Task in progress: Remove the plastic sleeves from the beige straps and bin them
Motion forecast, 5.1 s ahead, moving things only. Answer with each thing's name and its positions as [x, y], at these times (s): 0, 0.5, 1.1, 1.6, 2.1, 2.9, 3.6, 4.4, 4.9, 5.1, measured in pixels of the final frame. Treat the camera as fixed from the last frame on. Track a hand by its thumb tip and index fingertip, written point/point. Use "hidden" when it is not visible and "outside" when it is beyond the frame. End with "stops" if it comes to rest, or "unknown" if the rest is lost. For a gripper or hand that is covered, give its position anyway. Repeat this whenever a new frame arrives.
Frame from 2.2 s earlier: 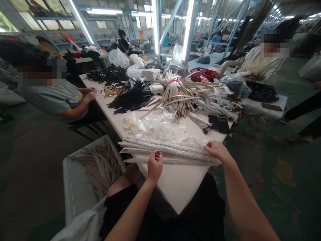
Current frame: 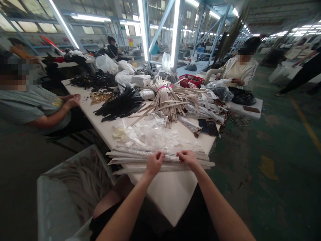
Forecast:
clear plastic sleeve: [145, 150] [145, 143] [146, 141] [143, 140] [143, 138] [143, 138] [142, 139] [144, 144] stops
beige strap: hidden hidden hidden [167, 105] [168, 103] [173, 104] [172, 104] [176, 138] stops
left hand: [162, 152]/[162, 152] [167, 151]/[166, 153] [166, 152]/[166, 155] [166, 151]/[166, 153] [167, 150]/[167, 153] [168, 153]/[167, 153] [168, 152]/[167, 154] [167, 154]/[166, 156] [167, 155]/[166, 158] [167, 156]/[166, 159]
right hand: [177, 153]/[178, 158] [170, 155]/[171, 159] [173, 143]/[173, 146] [171, 119]/[173, 114] [173, 117]/[172, 116] [176, 118]/[178, 117] [174, 117]/[172, 118] [177, 158]/[175, 164] [171, 160]/[170, 165] [172, 160]/[170, 165]

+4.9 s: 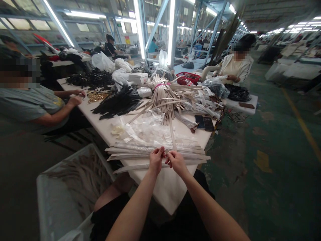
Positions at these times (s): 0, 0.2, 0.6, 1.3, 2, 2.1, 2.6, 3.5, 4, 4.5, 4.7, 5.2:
clear plastic sleeve: [139, 140] [139, 141] [139, 143] [137, 136] [137, 135] [137, 135] [142, 140] [142, 146] [146, 148] [149, 148] [151, 150] [153, 152]
beige strap: [172, 134] [172, 134] [172, 136] [173, 139] [175, 140] [176, 140] [177, 144] [173, 152] [166, 152] [163, 151] [160, 152] [156, 152]
left hand: [163, 149]/[163, 152] [163, 149]/[162, 153] [164, 152]/[164, 156] [161, 150]/[161, 153] [159, 149]/[158, 152] [160, 150]/[159, 153] [163, 151]/[162, 158] [165, 154]/[165, 160] [166, 153]/[166, 159] [173, 156]/[172, 159] [161, 153]/[162, 153] [134, 151]/[135, 153]
right hand: [167, 153]/[166, 158] [168, 153]/[167, 158] [166, 154]/[165, 160] [166, 155]/[166, 161] [168, 154]/[167, 158] [168, 153]/[168, 159] [169, 153]/[170, 159] [171, 154]/[173, 159] [172, 153]/[174, 158] [172, 152]/[172, 154] [176, 155]/[179, 158] [192, 152]/[195, 155]

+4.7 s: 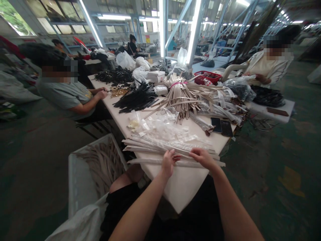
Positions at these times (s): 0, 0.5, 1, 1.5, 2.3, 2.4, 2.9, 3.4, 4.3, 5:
clear plastic sleeve: hidden hidden [166, 125] [164, 130] [157, 129] [157, 129] [155, 129] [157, 131] [159, 129] [163, 130]
beige strap: hidden hidden hidden hidden [185, 98] [185, 99] [188, 117] [189, 130] [191, 137] [193, 143]
left hand: [173, 150]/[174, 150] [148, 144]/[149, 146] [173, 156]/[172, 161] [183, 142]/[185, 145] [172, 143]/[173, 146] [172, 143]/[173, 146] [172, 142]/[172, 145] [173, 144]/[172, 146] [176, 147]/[176, 151] [180, 149]/[179, 154]
right hand: [190, 154]/[192, 158] [206, 155]/[209, 158] [186, 128]/[187, 132] [186, 143]/[186, 145] [189, 109]/[191, 110] [188, 107]/[188, 109] [195, 142]/[193, 138] [184, 150]/[182, 157] [180, 153]/[179, 159] [184, 154]/[183, 161]

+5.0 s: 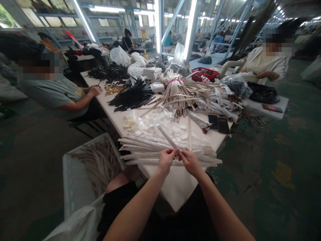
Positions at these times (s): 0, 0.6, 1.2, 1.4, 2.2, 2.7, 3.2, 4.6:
clear plastic sleeve: [160, 129] [150, 137] [156, 141] [158, 142] [155, 143] stops
beige strap: [190, 141] [195, 152] [184, 152] [182, 152] [172, 149] [169, 150] [166, 149] [159, 148]
left hand: [177, 148]/[176, 153] [175, 147]/[174, 152] [184, 152]/[182, 157] [187, 153]/[185, 159] [182, 152]/[181, 157] [182, 152]/[180, 156] [175, 150]/[179, 154] [174, 152]/[179, 155]
right hand: [181, 154]/[180, 161] [184, 152]/[185, 159] [187, 153]/[189, 161] [190, 154]/[192, 162] [190, 156]/[192, 162] [192, 155]/[194, 161] [191, 157]/[194, 164] [185, 158]/[184, 164]

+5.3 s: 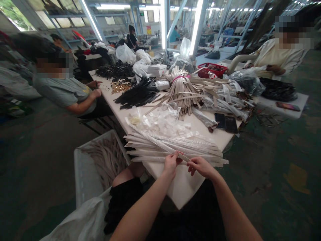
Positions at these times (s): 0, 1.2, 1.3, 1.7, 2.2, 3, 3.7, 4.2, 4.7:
clear plastic sleeve: [158, 143] [169, 145] [169, 145] [164, 144] [164, 144] [164, 144] [164, 144] hidden hidden
beige strap: [161, 145] [171, 145] [172, 145] [167, 144] [167, 144] [167, 144] [167, 144] hidden hidden
clear plastic sleeve: hidden hidden hidden [165, 124] [156, 126] [151, 130] [152, 128] [154, 132] [155, 136]
beige strap: hidden hidden hidden hidden [157, 98] [158, 107] [162, 87] [182, 125] [188, 133]
left hand: [179, 151]/[182, 154] [150, 140]/[149, 140] [151, 142]/[150, 142] [170, 144]/[171, 144] [171, 149]/[174, 147] [169, 148]/[172, 147] [171, 149]/[174, 148] [170, 147]/[175, 147] [171, 157]/[171, 156]
right hand: [186, 162]/[187, 167] [213, 153]/[215, 156] [214, 152]/[215, 155] [182, 129]/[181, 129] [150, 109]/[147, 106] [152, 123]/[149, 122] [178, 52]/[178, 52] [174, 139]/[174, 142] [177, 159]/[177, 159]

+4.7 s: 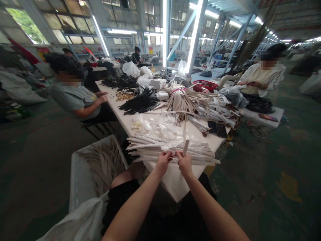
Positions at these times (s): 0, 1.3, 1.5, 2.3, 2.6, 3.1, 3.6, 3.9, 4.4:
clear plastic sleeve: [158, 134] [164, 139] [164, 137] [154, 141] [154, 142] [152, 139] [152, 136] stops
beige strap: [185, 131] [190, 146] [190, 144] [187, 149] [187, 152] [198, 150] [199, 147] [200, 147] [199, 150]
left hand: [171, 151]/[171, 152] [175, 159]/[175, 161] [173, 158]/[174, 159] [171, 157]/[170, 158] [170, 157]/[170, 158] [169, 154]/[169, 155] [165, 146]/[165, 149] [167, 147]/[166, 149] [168, 149]/[167, 151]
right hand: [176, 151]/[176, 153] [174, 159]/[175, 161] [177, 157]/[175, 159] [178, 159]/[176, 160] [174, 160]/[175, 162] [171, 154]/[171, 156] [170, 156]/[169, 162] stops

